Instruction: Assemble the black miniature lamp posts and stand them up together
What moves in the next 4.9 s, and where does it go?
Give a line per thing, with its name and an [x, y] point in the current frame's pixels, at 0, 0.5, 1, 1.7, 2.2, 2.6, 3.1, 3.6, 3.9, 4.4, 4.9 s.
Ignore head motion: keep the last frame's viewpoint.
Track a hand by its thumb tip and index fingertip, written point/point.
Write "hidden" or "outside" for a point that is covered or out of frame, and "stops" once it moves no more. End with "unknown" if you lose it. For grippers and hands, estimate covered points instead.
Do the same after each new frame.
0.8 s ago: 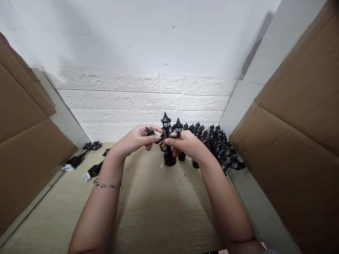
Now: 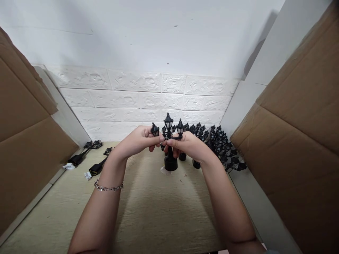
black three-lantern miniature lamp post: [169, 142] [170, 143] [169, 142] [167, 142] [154, 123] [154, 136] [155, 151] [148, 138] [150, 139] [153, 147] [151, 154]
left hand: [166, 141]/[162, 146] [168, 140]/[162, 146] [168, 139]/[161, 145] [166, 138]/[161, 145] [152, 117]/[148, 122] [164, 154]/[156, 156] [162, 163]/[173, 151] [157, 145]/[158, 134] [156, 149]/[160, 141] [160, 155]/[164, 154] [159, 165]/[156, 164]
right hand: [164, 143]/[163, 147] [166, 143]/[165, 148] [165, 142]/[166, 149] [162, 143]/[162, 150] [160, 142]/[161, 132] [160, 144]/[162, 135] [159, 156]/[158, 140] [163, 142]/[164, 126] [164, 145]/[156, 133] [163, 149]/[150, 142] [157, 160]/[146, 151]

